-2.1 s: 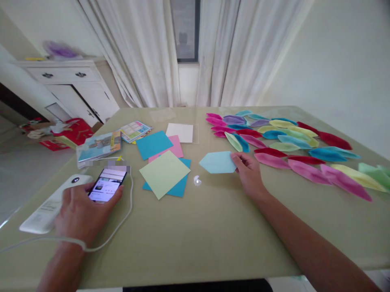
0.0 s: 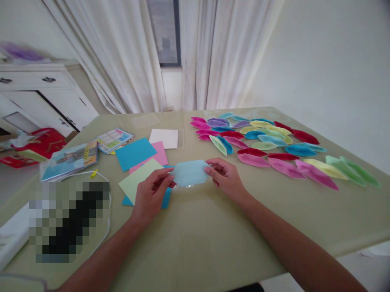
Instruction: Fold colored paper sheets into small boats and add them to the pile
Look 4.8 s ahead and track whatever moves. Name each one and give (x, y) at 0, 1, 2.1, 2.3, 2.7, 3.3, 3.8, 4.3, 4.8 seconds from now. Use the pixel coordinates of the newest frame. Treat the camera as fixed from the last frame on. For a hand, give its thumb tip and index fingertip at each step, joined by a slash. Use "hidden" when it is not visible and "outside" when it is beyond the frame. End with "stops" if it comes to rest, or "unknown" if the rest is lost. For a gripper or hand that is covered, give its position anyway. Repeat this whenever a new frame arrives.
left hand: (173, 178)/(173, 171) (171, 180)/(176, 172) (174, 182)/(177, 173) (174, 182)/(178, 179) (172, 180)/(176, 180) (177, 182)/(179, 179) (177, 185)/(181, 177) (177, 186)/(184, 179) (175, 186)/(184, 176)
right hand: (204, 168)/(204, 165) (204, 172)/(208, 173) (204, 175)/(201, 165) (204, 175)/(201, 171) (203, 174)/(202, 177) (199, 178)/(201, 182) (203, 172)/(198, 173) (202, 174)/(197, 167) (205, 174)/(196, 174)

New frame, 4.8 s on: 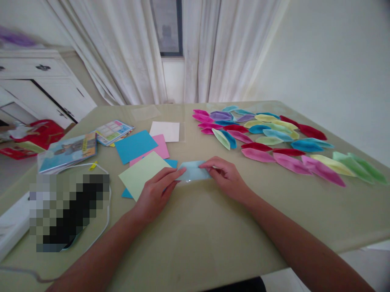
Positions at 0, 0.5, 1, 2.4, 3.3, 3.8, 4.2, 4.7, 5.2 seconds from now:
left hand: (176, 180)/(187, 169) (177, 182)/(186, 175) (178, 185)/(185, 176) (175, 180)/(183, 179) (179, 179)/(183, 177) (177, 180)/(183, 181) (180, 181)/(184, 181) (177, 174)/(176, 186) (180, 179)/(181, 176)
right hand: (208, 168)/(199, 168) (207, 168)/(203, 168) (207, 167)/(202, 166) (203, 178)/(200, 174) (204, 172)/(204, 175) (200, 177)/(199, 179) (201, 175)/(201, 178) (205, 167)/(208, 179) (205, 167)/(207, 175)

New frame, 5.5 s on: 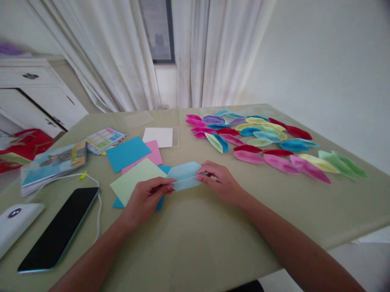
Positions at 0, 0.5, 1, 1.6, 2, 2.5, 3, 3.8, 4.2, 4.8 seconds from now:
left hand: (172, 186)/(177, 183) (174, 189)/(177, 188) (173, 189)/(175, 189) (174, 187)/(173, 188) (175, 189)/(175, 191) (170, 186)/(174, 183) (170, 181)/(172, 178) (173, 187)/(173, 187) (170, 184)/(173, 187) (172, 187)/(177, 189)
right hand: (195, 177)/(196, 179) (193, 182)/(196, 186) (197, 177)/(199, 179) (198, 174)/(200, 182) (196, 177)/(200, 186) (196, 175)/(206, 186) (194, 181)/(197, 185) (196, 178)/(198, 186) (197, 171)/(199, 178) (198, 173)/(198, 177)

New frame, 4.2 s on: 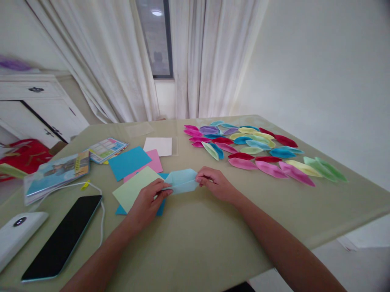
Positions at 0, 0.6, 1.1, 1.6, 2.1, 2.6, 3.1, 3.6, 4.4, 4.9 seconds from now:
light blue folded paper: (182, 181) (184, 180) (186, 177) (182, 183) (184, 185) (184, 192) (183, 190) (184, 194) (185, 191) (181, 193)
left hand: (170, 190)/(172, 193) (172, 192)/(177, 195) (176, 201)/(182, 196) (179, 205)/(188, 191) (169, 191)/(174, 175) (167, 193)/(175, 193) (173, 199)/(180, 194) (175, 204)/(180, 202) (176, 194)/(177, 193) (175, 193)/(175, 194)
right hand: (195, 177)/(197, 184) (196, 179)/(196, 183) (182, 206)/(184, 192) (182, 214)/(189, 196) (201, 203)/(190, 197) (195, 195)/(191, 193) (195, 191)/(187, 189) (195, 198)/(188, 196) (192, 189)/(193, 192) (190, 196)/(189, 193)

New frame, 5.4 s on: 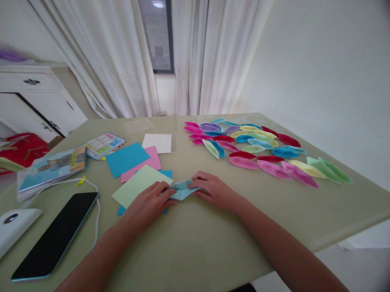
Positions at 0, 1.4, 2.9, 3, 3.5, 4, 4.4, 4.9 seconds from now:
light blue folded paper: (183, 190) (183, 191) (187, 187) (187, 191) (188, 213) (182, 219) (183, 218) (189, 210)
left hand: (174, 199)/(177, 193) (166, 184)/(167, 198) (173, 188)/(174, 183) (176, 193)/(181, 187) (188, 212)/(189, 212) (177, 206)/(183, 214) (180, 208)/(189, 207) (183, 203)/(187, 197)
right hand: (192, 192)/(188, 190) (199, 181)/(197, 186) (203, 173)/(201, 180) (198, 178)/(197, 185) (191, 201)/(188, 197) (185, 209)/(181, 199) (188, 207)/(185, 199) (185, 204)/(186, 196)

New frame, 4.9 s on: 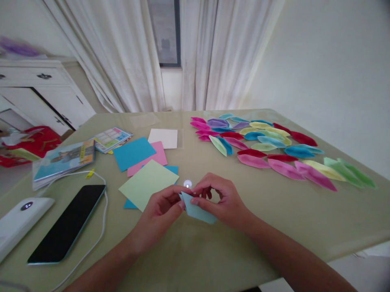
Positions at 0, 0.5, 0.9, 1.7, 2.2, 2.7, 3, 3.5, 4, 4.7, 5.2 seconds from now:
light blue folded paper: (196, 208) (193, 203) (194, 201) (195, 200) (194, 201) (197, 200) (197, 200) (198, 198) (191, 185) (193, 195) (189, 198)
left hand: (190, 201)/(193, 195) (189, 197)/(191, 190) (189, 197)/(190, 190) (188, 198)/(192, 189) (189, 200)/(191, 192) (188, 197)/(193, 189) (186, 199)/(192, 190) (189, 200)/(192, 189) (183, 190)/(182, 184) (190, 200)/(193, 201) (195, 207)/(197, 219)
right hand: (192, 201)/(193, 194) (192, 201)/(191, 195) (191, 198)/(192, 195) (192, 196)/(191, 195) (192, 200)/(187, 201) (194, 196)/(189, 197) (194, 197)/(190, 199) (193, 199)/(188, 196) (197, 187)/(199, 183) (204, 179)/(198, 184) (195, 191)/(197, 199)

